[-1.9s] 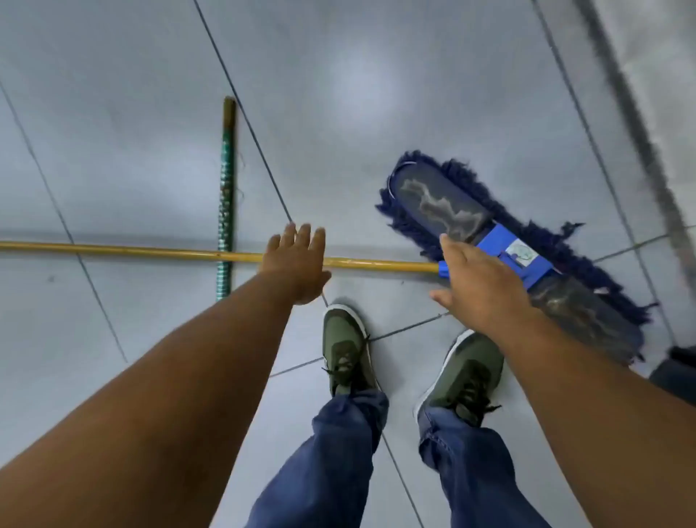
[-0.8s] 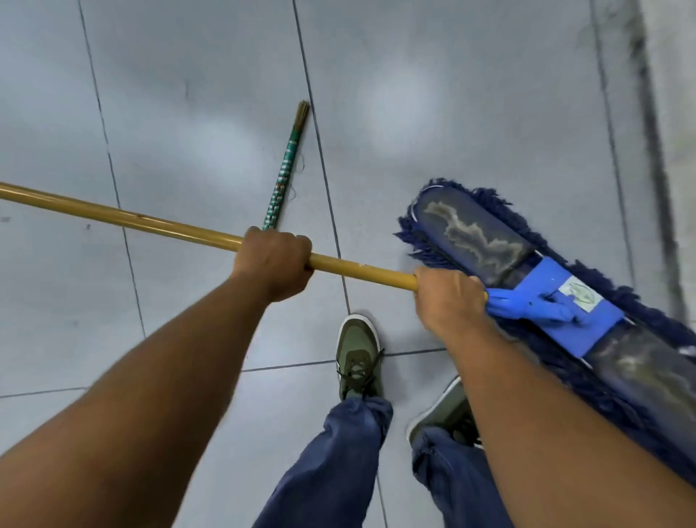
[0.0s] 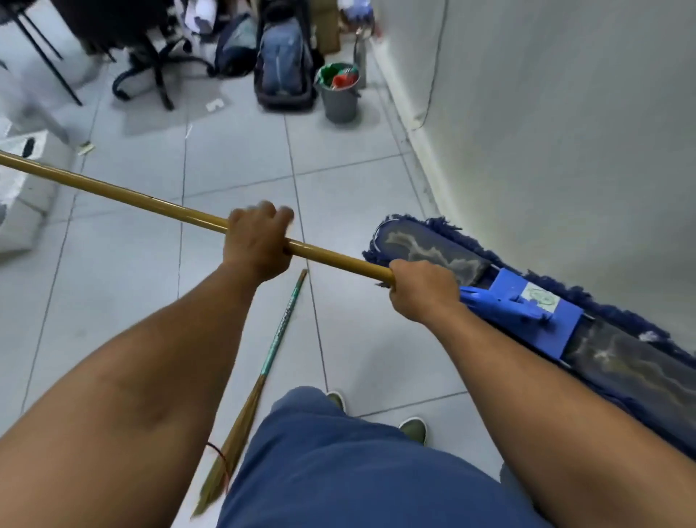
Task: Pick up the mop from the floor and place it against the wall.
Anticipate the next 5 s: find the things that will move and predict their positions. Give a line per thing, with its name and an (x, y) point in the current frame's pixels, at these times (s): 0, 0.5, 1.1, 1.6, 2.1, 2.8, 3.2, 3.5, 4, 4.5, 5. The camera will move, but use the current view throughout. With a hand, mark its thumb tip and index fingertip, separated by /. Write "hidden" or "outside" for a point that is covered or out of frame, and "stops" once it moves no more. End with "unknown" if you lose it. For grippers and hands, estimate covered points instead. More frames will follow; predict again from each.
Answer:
blue dust mop with yellow handle: (370, 270) (426, 283) outside hidden hidden hidden hidden hidden hidden hidden hidden
left hand: (282, 242)/(277, 207) (371, 187)/(368, 187) (639, 419)/(609, 431) unknown
right hand: (396, 281)/(396, 278) (447, 323)/(447, 313) outside unknown

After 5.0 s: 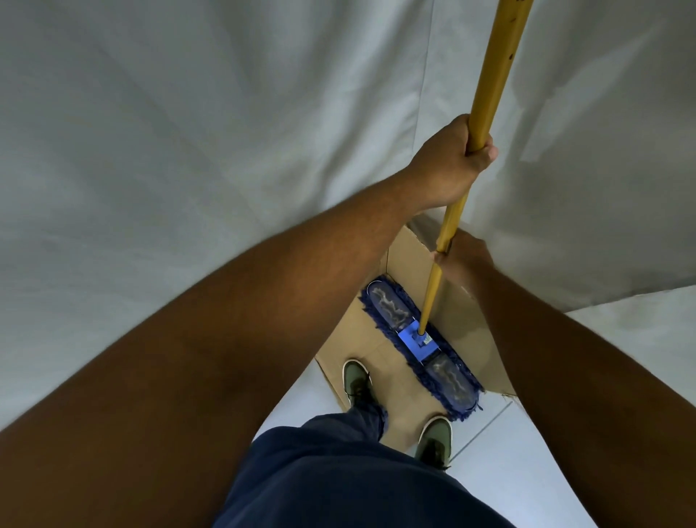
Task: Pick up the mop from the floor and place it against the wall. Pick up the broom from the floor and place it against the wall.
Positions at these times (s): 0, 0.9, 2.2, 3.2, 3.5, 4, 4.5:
blue dust mop with yellow handle: (447, 234) (449, 227) (356, 477) stops
left hand: (491, 146)/(486, 145) (458, 173)/(461, 140) outside outside outside outside outside
right hand: (432, 251)/(442, 247) (444, 243)/(475, 213) outside outside outside outside outside

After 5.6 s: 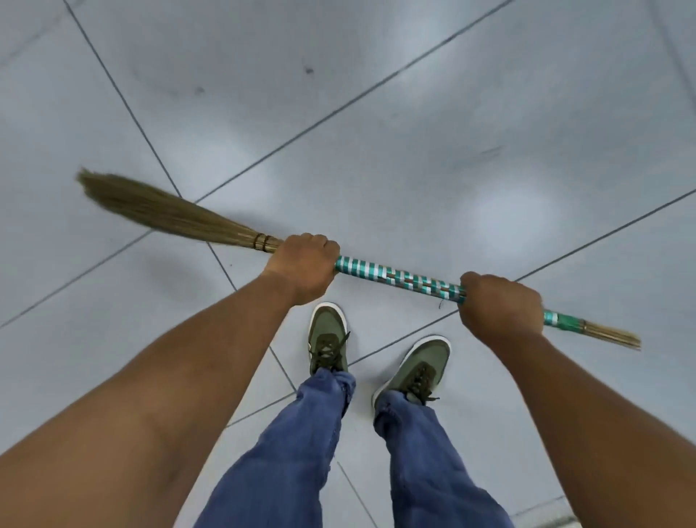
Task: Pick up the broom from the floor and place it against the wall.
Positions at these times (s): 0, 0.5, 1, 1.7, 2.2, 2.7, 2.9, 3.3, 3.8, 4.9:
grass broom with green striped handle: (348, 266) (396, 324) hidden hidden outside outside outside outside outside outside
left hand: (333, 264)/(325, 251) (385, 322)/(303, 236) unknown
right hand: (476, 297)/(475, 297) outside unknown

